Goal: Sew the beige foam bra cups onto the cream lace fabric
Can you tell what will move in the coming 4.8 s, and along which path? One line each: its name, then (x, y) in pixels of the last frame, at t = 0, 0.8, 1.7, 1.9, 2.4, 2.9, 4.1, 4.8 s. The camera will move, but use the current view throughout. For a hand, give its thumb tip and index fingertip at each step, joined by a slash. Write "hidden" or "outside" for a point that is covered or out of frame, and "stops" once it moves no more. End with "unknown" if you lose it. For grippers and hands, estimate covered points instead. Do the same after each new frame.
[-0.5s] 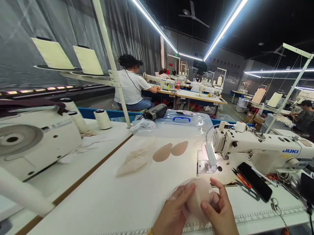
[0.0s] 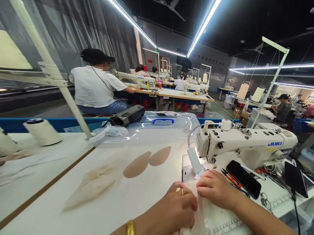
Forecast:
beige foam cup with cream lace attached: (200, 206) (201, 198) (198, 195) (198, 193) (196, 182) (193, 181) (195, 178) (193, 172)
left hand: (186, 229)/(189, 230) (183, 207)/(192, 207) (178, 200)/(186, 200) (179, 199)/(189, 199) (181, 187)/(189, 186) (181, 190)/(188, 188) (180, 185)/(190, 186) (183, 182)/(188, 184)
right hand: (198, 192)/(197, 197) (208, 179)/(204, 186) (208, 183)/(205, 190) (211, 183)/(207, 189) (212, 173)/(205, 174) (202, 187)/(199, 181) (205, 179)/(201, 180) (209, 171)/(205, 173)

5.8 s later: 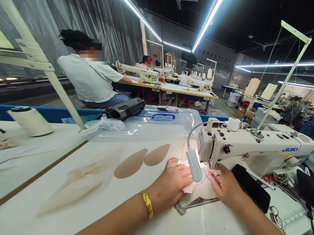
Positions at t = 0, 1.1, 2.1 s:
beige foam cup with cream lace attached: (193, 174) (163, 203) outside
right hand: (211, 176)/(207, 176) (198, 214)/(193, 217) outside

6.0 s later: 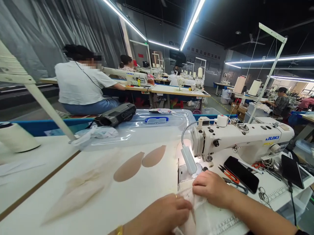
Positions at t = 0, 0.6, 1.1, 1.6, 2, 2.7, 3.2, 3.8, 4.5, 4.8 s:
beige foam cup with cream lace attached: (192, 210) (193, 185) (191, 174) (192, 181) (192, 177) (192, 176) (192, 175) (192, 175) (192, 177) (188, 169)
right hand: (198, 188)/(196, 194) (210, 173)/(199, 169) (210, 168)/(205, 171) (208, 176)/(198, 178) (208, 175)/(199, 173) (209, 170)/(201, 170) (209, 170)/(201, 169) (209, 170)/(203, 172) (205, 183)/(200, 189) (206, 179)/(203, 184)

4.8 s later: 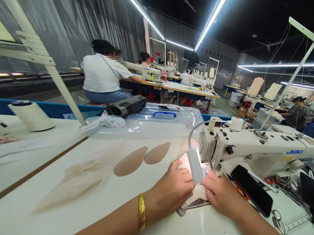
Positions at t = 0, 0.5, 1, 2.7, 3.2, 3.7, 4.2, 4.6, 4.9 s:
beige foam cup with cream lace attached: (192, 173) (187, 162) (181, 167) hidden hidden hidden hidden hidden hidden
sheer cream lace piece: (77, 182) (77, 182) (77, 182) (77, 182) (95, 149) (116, 211) (161, 216) (157, 220) (164, 199)
metal thread snips: hidden hidden hidden (252, 232) (252, 232) (239, 200) outside outside (225, 206)
right hand: (210, 187)/(206, 193) (209, 184)/(206, 189) (209, 183)/(202, 185) unknown

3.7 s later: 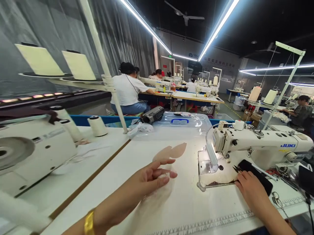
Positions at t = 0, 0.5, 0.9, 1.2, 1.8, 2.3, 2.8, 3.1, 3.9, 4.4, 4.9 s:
teardrop beige foam cup: (162, 155) (162, 155) (162, 155) (162, 155) (162, 155) (162, 155) (162, 155) (162, 155) (173, 163) (188, 205) (190, 170)
sheer cream lace piece: (161, 184) (188, 192) (185, 194) (188, 181) (196, 197) (192, 208) (190, 199) (191, 199) (194, 198) (189, 210) (183, 162)
sheer cream lace piece: (152, 206) (173, 214) (169, 219) (160, 206) (143, 182) stops
metal thread snips: (244, 181) (213, 194) (201, 192) (234, 183) (246, 178) stops
left hand: (173, 175)/(174, 163) (197, 197)/(199, 175) (184, 201)/(194, 177) unknown
right hand: (238, 178)/(238, 180) (213, 194)/(213, 195) (209, 194)/(204, 200) (233, 182)/(231, 180) (208, 182)/(208, 183) (199, 197)/(203, 186) (208, 178)/(203, 186) (201, 181)/(203, 184) (210, 170)/(206, 177) (199, 190)/(200, 192) (208, 178)/(200, 180)

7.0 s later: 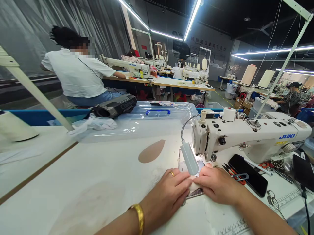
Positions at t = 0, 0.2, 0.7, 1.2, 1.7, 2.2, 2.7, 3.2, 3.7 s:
teardrop beige foam cup: (190, 182) (191, 179) (192, 176) (191, 171) (186, 167) (169, 229) outside outside (176, 229)
sheer cream lace piece: (189, 183) (190, 180) (192, 178) (191, 173) (185, 168) (161, 214) (164, 228) (169, 224) (171, 215)
left hand: (186, 186)/(196, 182) (185, 184)/(192, 185) (187, 179)/(194, 179) (186, 175)/(190, 179) (179, 168)/(183, 173) (160, 221)/(166, 220) (164, 217)/(167, 202) (168, 213)/(175, 203) (172, 203)/(185, 199)
right hand: (203, 183)/(198, 188) (204, 182)/(199, 187) (205, 177)/(200, 181) (205, 176)/(202, 182) (202, 176)/(198, 180) (178, 234)/(186, 194) outside/(198, 189) (194, 223)/(202, 183) outside/(201, 183)

